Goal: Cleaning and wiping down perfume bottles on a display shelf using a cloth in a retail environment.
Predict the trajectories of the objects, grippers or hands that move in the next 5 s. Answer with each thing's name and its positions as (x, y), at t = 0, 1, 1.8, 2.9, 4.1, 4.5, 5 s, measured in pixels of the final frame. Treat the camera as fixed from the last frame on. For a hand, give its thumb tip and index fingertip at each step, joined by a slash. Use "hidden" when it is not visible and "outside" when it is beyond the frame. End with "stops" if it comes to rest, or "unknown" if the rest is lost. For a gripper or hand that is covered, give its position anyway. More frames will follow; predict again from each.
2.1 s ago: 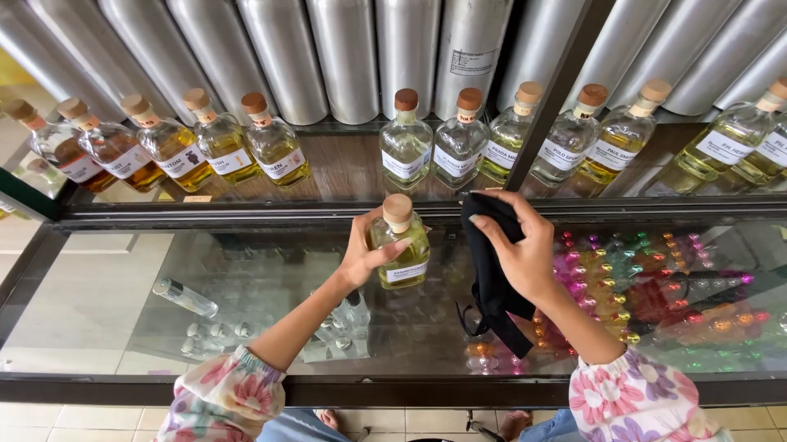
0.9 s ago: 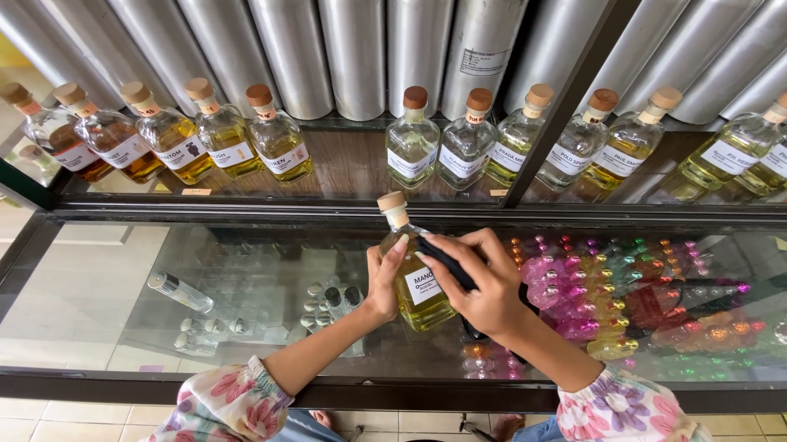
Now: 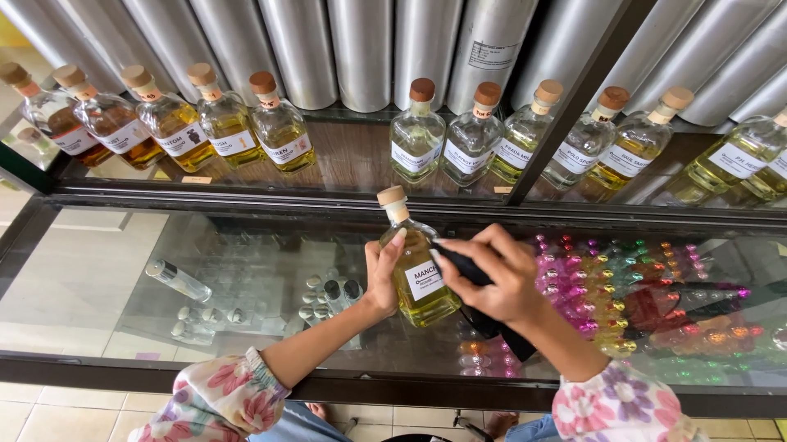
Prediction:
black cloth: (477, 295) (424, 255) (474, 313) (454, 331) (440, 294) (448, 292) (461, 282)
left hand: (413, 225)/(407, 238) (413, 228)/(410, 238) (390, 229)/(422, 238) (393, 228)/(409, 254) (400, 239)/(393, 244) (403, 237)/(400, 247) (405, 237)/(404, 244)
right hand: (446, 259)/(446, 247) (407, 253)/(417, 232) (484, 357)/(464, 335) (447, 384)/(431, 354) (416, 289)/(419, 283) (419, 280)/(430, 275) (439, 256)/(453, 254)

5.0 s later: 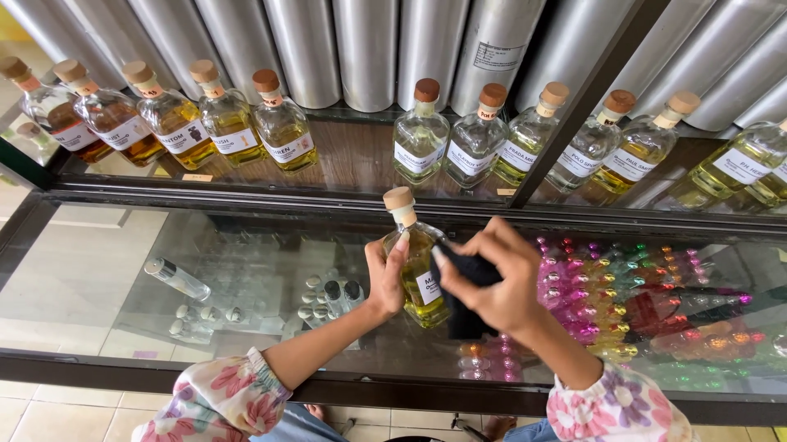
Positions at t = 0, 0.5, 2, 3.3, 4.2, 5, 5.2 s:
black cloth: (467, 287) (472, 289) (461, 297) (456, 300) (456, 304) (458, 300) (449, 299)
left hand: (409, 239)/(408, 247) (410, 235)/(408, 251) (402, 234)/(400, 247) (399, 234)/(392, 238) (404, 235)/(399, 262) (402, 234)/(395, 240) (404, 233)/(398, 241)
right hand: (445, 260)/(460, 258) (449, 258)/(468, 263) (436, 264)/(450, 270) (428, 278)/(440, 278) (433, 276)/(446, 284) (435, 269)/(451, 274) (428, 267)/(442, 270)

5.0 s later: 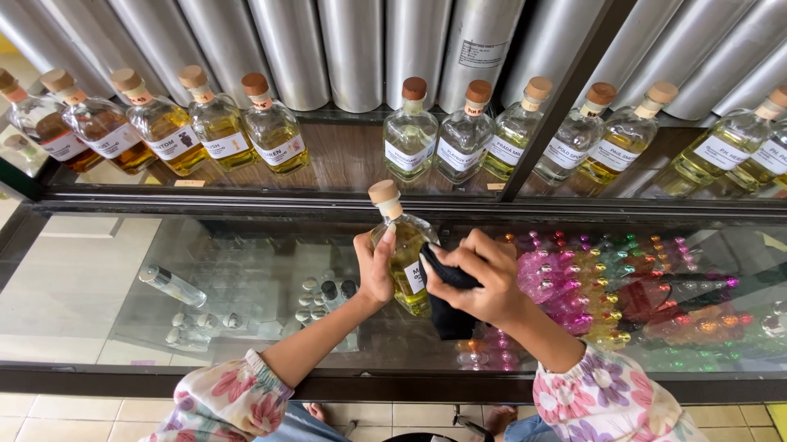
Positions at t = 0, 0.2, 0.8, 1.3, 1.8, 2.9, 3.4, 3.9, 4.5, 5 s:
left hand: (395, 231)/(389, 238) (397, 229)/(392, 238) (395, 230)/(389, 237) (397, 228)/(397, 252) (394, 226)/(393, 242) (394, 225)/(402, 247) (399, 220)/(425, 243) (398, 214)/(420, 247) (393, 219)/(416, 243) (389, 217)/(418, 231)
right hand: (428, 261)/(443, 265) (421, 260)/(435, 262) (429, 227)/(443, 239) (432, 239)/(450, 250) (426, 249)/(443, 255) (422, 264)/(437, 270) (420, 266)/(432, 268) (423, 261)/(436, 263) (437, 243)/(452, 245) (440, 245)/(455, 245)

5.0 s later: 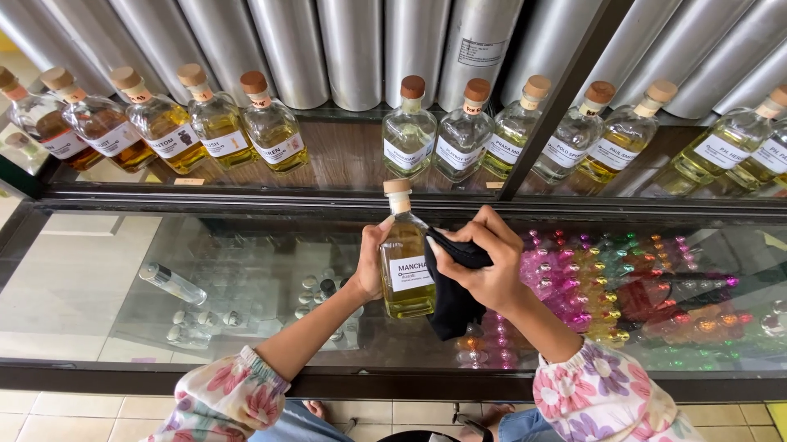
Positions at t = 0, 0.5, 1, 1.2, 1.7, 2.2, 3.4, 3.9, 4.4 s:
left hand: (387, 214)/(416, 228) (391, 210)/(421, 229) (398, 208)/(415, 234) (395, 205)/(409, 233) (387, 210)/(420, 228) (388, 210)/(416, 226) (381, 207)/(418, 212) stops
right hand: (438, 242)/(453, 242) (442, 248)/(460, 250) (443, 261)/(456, 263) (429, 252)/(443, 254) (430, 246)/(444, 246) (437, 233)/(453, 236) (421, 259)/(437, 261) (420, 256)/(435, 257) (423, 254)/(434, 252)

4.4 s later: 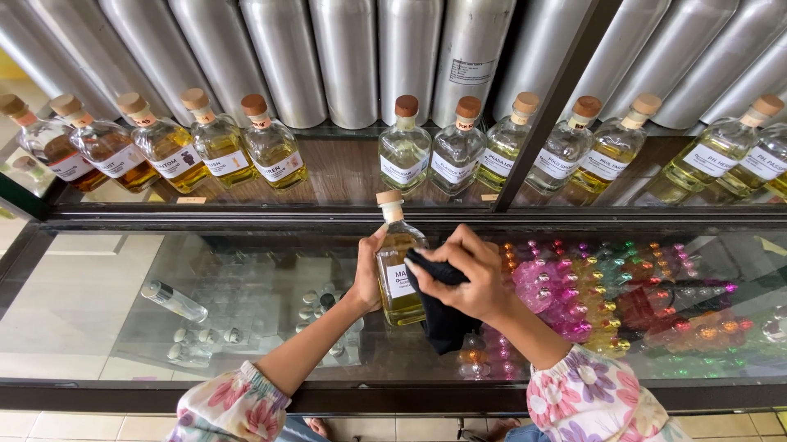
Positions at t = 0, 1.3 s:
black cloth: (446, 301) (448, 276)
right hand: (418, 265)/(429, 263) (434, 229)/(451, 233)

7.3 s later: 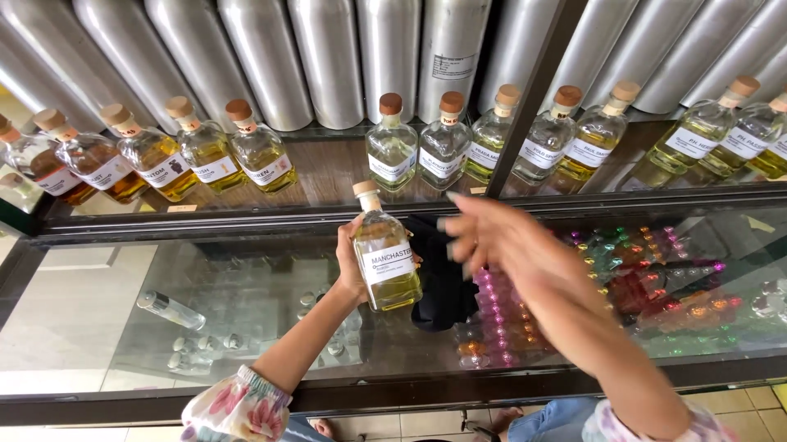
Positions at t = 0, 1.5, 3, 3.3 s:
black cloth: (440, 280) (418, 279) (431, 290) (498, 267)
left hand: (356, 220)/(400, 229) (361, 218)/(398, 222) (366, 230)/(381, 246) (365, 221)/(396, 230)
right hand: (515, 246)/(468, 206) (401, 276)/(394, 262) (428, 333)/(403, 301) (510, 239)/(512, 231)

